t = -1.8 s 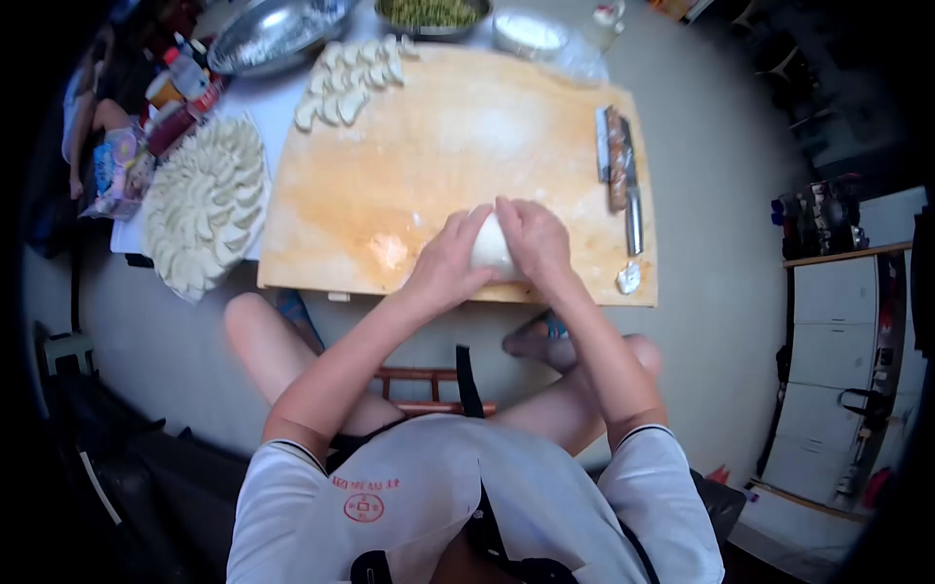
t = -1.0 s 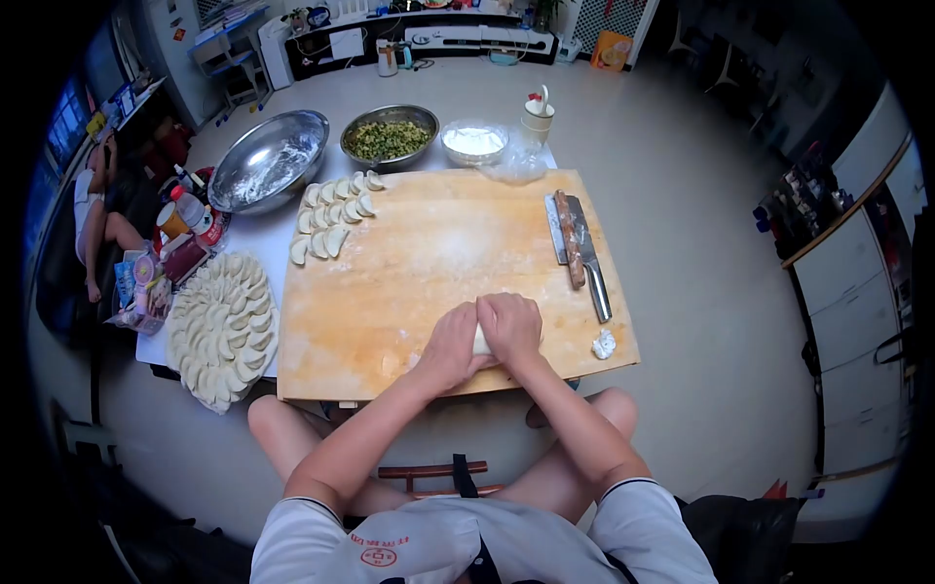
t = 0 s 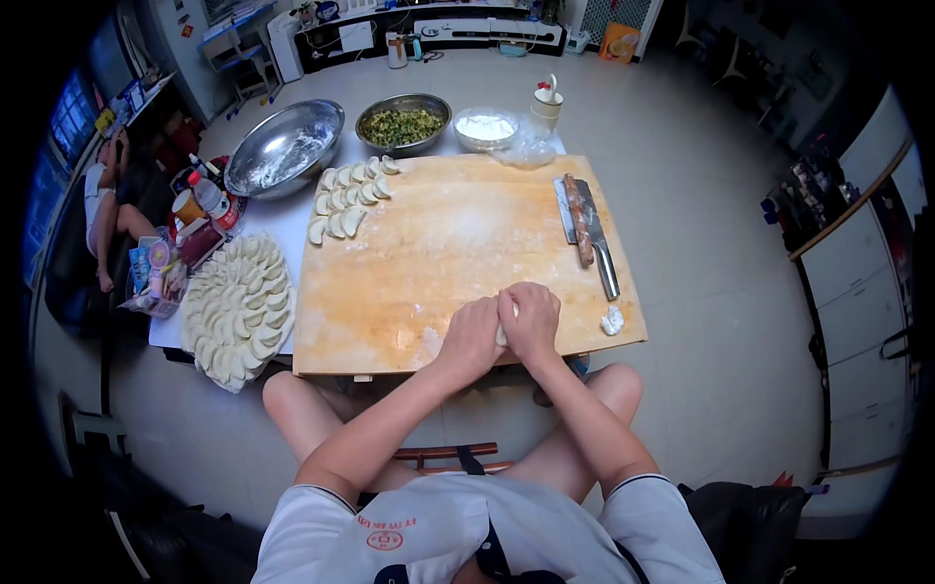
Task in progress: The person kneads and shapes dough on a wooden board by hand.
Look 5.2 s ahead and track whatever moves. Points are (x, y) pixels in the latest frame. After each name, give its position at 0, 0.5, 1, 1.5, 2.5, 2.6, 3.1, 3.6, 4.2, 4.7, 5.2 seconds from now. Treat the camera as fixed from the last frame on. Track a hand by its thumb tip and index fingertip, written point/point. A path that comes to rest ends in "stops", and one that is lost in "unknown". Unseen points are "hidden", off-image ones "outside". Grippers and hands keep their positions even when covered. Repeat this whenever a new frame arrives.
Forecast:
white dough lump: (501, 334) (498, 290) (502, 333) (516, 306) (527, 316) (518, 311) (499, 309) (507, 325) (503, 303) (495, 346) (497, 290)
left hand: (506, 336)/(508, 304) (487, 267)/(481, 257) (514, 329)/(503, 292) (498, 278)/(488, 249) (512, 317)/(501, 282) (505, 297)/(495, 266) (494, 306)/(489, 267) (503, 321)/(496, 300) (493, 286)/(486, 258) (497, 334)/(492, 317) (485, 252)/(482, 242)
right hand: (504, 295)/(508, 298) (504, 225)/(505, 248) (502, 287)/(509, 291) (497, 249)/(499, 260) (497, 283)/(499, 281) (495, 261)/(497, 271) (493, 259)/(493, 266) (495, 301)/(500, 294) (485, 259)/(490, 268) (495, 316)/(497, 304) (494, 232)/(497, 240)

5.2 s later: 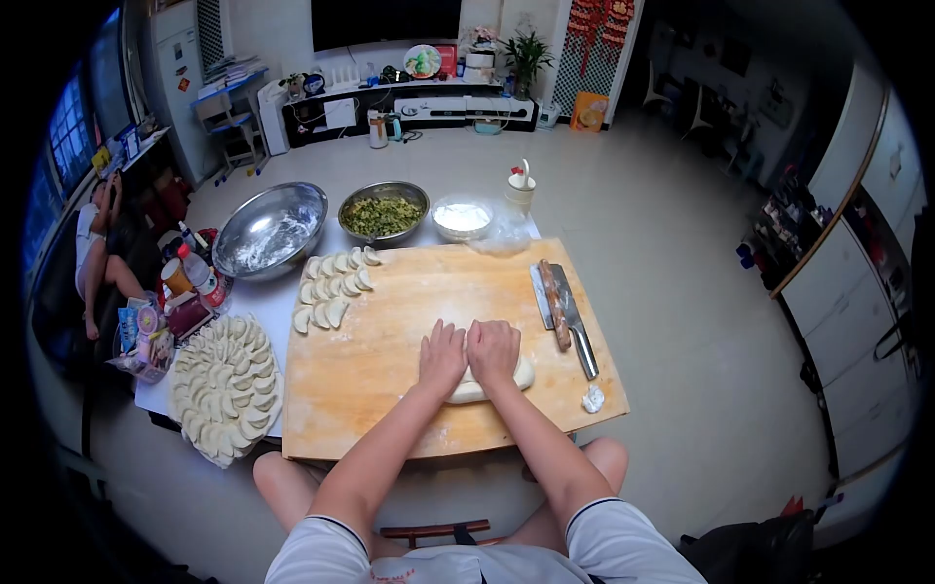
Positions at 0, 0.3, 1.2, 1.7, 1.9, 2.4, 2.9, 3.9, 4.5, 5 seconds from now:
white dough lump: (479, 380) (478, 392) (480, 378) (475, 401) (483, 429) (485, 380) (480, 397) (483, 380) (485, 427) (486, 377)
left hand: (466, 343)/(462, 333) (468, 366)/(466, 351) (472, 357)/(464, 338) (486, 402)/(479, 379) (486, 425)/(482, 397) (476, 355)/(468, 339) (483, 399)/(476, 375) (473, 364)/(464, 338) (486, 420)/(482, 393) (478, 360)/(466, 328)
right hand: (474, 325)/(477, 332) (467, 350)/(476, 356) (478, 337)/(481, 343) (482, 374)/(485, 372) (483, 400)/(487, 387) (476, 338)/(479, 342) (470, 371)/(477, 370) (467, 337)/(474, 345) (487, 398)/(489, 390) (479, 328)/(487, 330)

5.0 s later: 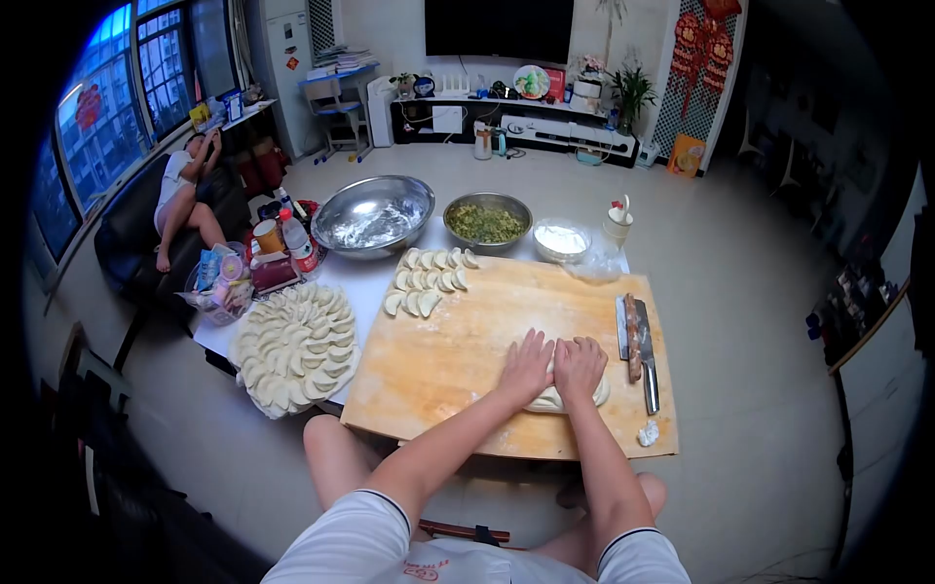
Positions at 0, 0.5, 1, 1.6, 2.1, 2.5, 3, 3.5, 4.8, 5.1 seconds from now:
white dough lump: (557, 391) (557, 434) (559, 398) (554, 419) (550, 408) (557, 393) (548, 446) (554, 403) (558, 388) (556, 395)
left hand: (553, 375)/(549, 342) (555, 444)/(558, 404) (559, 396)/(553, 358) (551, 429)/(558, 390) (549, 413)/(548, 374) (549, 380)/(544, 351) (548, 448)/(551, 414) (556, 404)/(552, 373) (544, 366)/(539, 339) (543, 387)/(542, 360)
right hand: (562, 344)/(568, 348) (564, 407)/(568, 401) (576, 364)/(574, 370) (567, 402)/(572, 398) (559, 387)/(560, 380) (557, 351)/(563, 355) (550, 426)/(560, 411) (566, 376)/(567, 378) (544, 353)/(553, 350) (541, 368)/(552, 362)

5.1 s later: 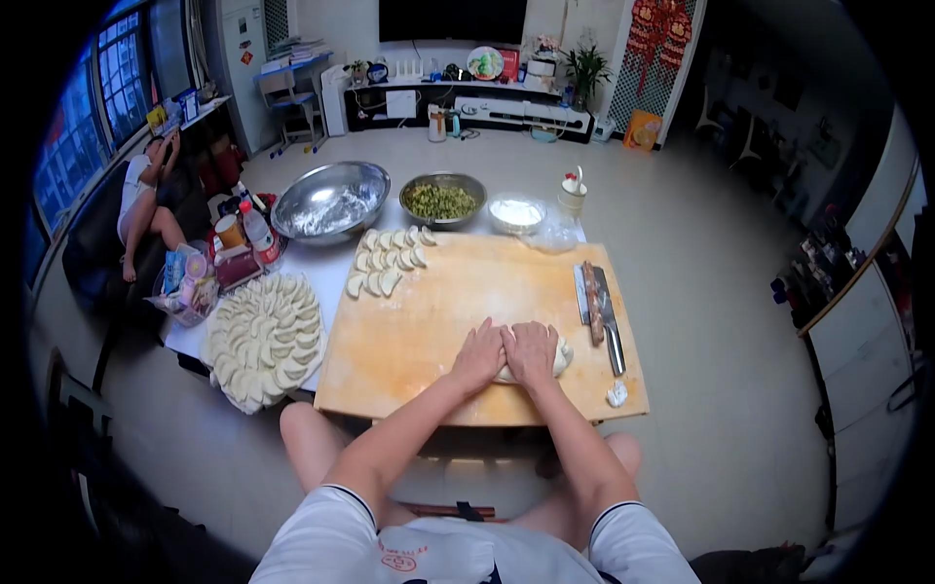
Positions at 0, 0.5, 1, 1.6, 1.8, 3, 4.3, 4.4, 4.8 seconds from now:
white dough lump: (522, 362) (521, 396) (524, 354) (524, 407) (522, 381) (521, 373) stops
left hand: (508, 355)/(505, 329) (515, 413)/(516, 375) (524, 344)/(512, 325) (520, 427)/(523, 386) (521, 391)/(517, 353) (520, 390)/(496, 372) stops
right hand: (504, 336)/(515, 330) (521, 401)/(530, 378) (523, 319)/(533, 316) (524, 410)/(539, 386) (532, 367)/(538, 355) (546, 376)/(547, 371) (625, 398)/(624, 394) (637, 389)/(636, 385) (544, 333)/(545, 341)

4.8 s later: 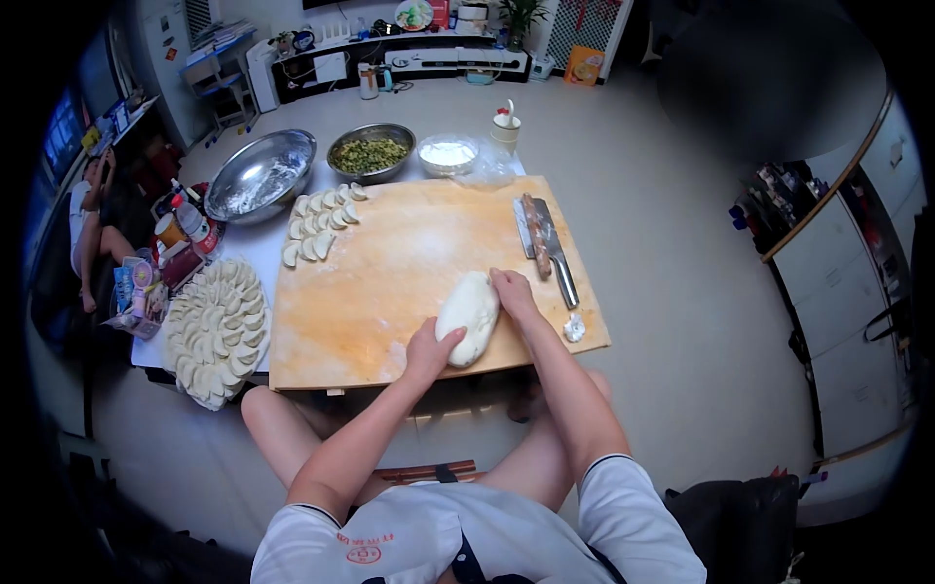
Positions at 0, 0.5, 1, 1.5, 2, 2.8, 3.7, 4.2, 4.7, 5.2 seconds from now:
white dough lump: (467, 317) (462, 315) (460, 331) (457, 316) (451, 343) (448, 320) (461, 300) (456, 335) (461, 303) (456, 312)
left hand: (462, 330)/(446, 326) (468, 341)/(441, 306) (464, 299)/(445, 277) (460, 290)/(438, 261) (445, 339)/(448, 299) (455, 322)/(438, 278) (455, 266)/(446, 240) (458, 337)/(455, 298) (455, 274)/(453, 260) (460, 300)/(457, 277)
right hand: (488, 273)/(491, 281) (464, 272)/(466, 273) (452, 269)/(458, 269) (444, 255)/(453, 259) (449, 311)/(454, 302) (454, 284)/(456, 280) (461, 241)/(465, 249) (452, 306)/(455, 294) (456, 254)/(459, 260) (457, 278)/(462, 281)

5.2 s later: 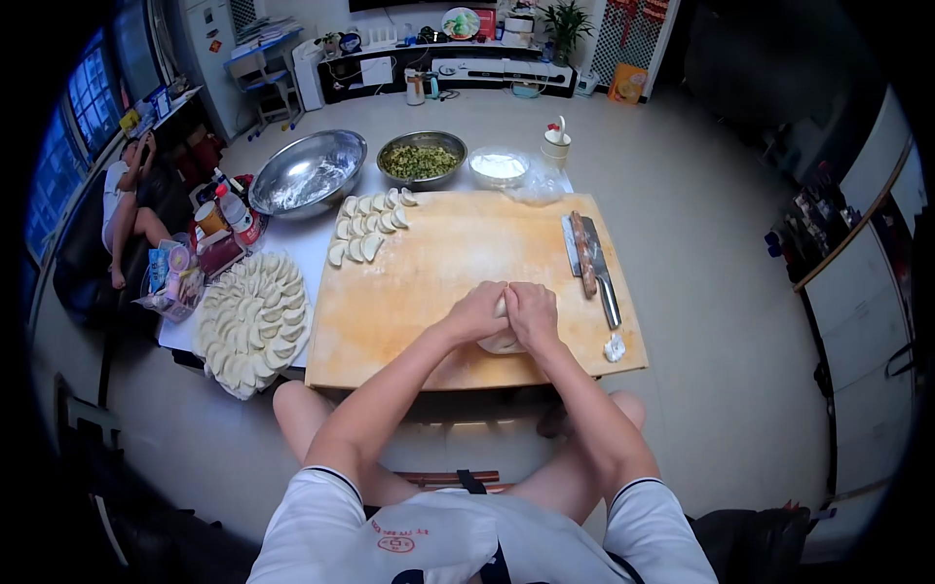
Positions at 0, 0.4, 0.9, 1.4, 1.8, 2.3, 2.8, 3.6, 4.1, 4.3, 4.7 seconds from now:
white dough lump: (503, 324) (507, 346) (509, 306) (511, 340) (509, 322) (506, 320) (510, 328) (506, 324) (514, 315) (514, 299) (508, 313)
left hand: (508, 313)/(507, 290) (507, 339)/(506, 313) (507, 275)/(500, 250) (511, 360)/(509, 312) (507, 306)/(504, 279) (511, 309)/(506, 280) (494, 337)/(491, 306) (507, 334)/(506, 283) (516, 324)/(513, 281) (514, 282)/(508, 247) (516, 320)/(513, 278)
right hand: (507, 291)/(511, 294) (511, 325)/(514, 312) (509, 251)/(516, 256) (503, 321)/(512, 306) (507, 282)/(513, 277) (500, 284)/(507, 289) (494, 327)/(504, 305) (509, 305)/(516, 296) (523, 290)/(526, 287) (523, 250)/(528, 255) (515, 290)/(520, 287)

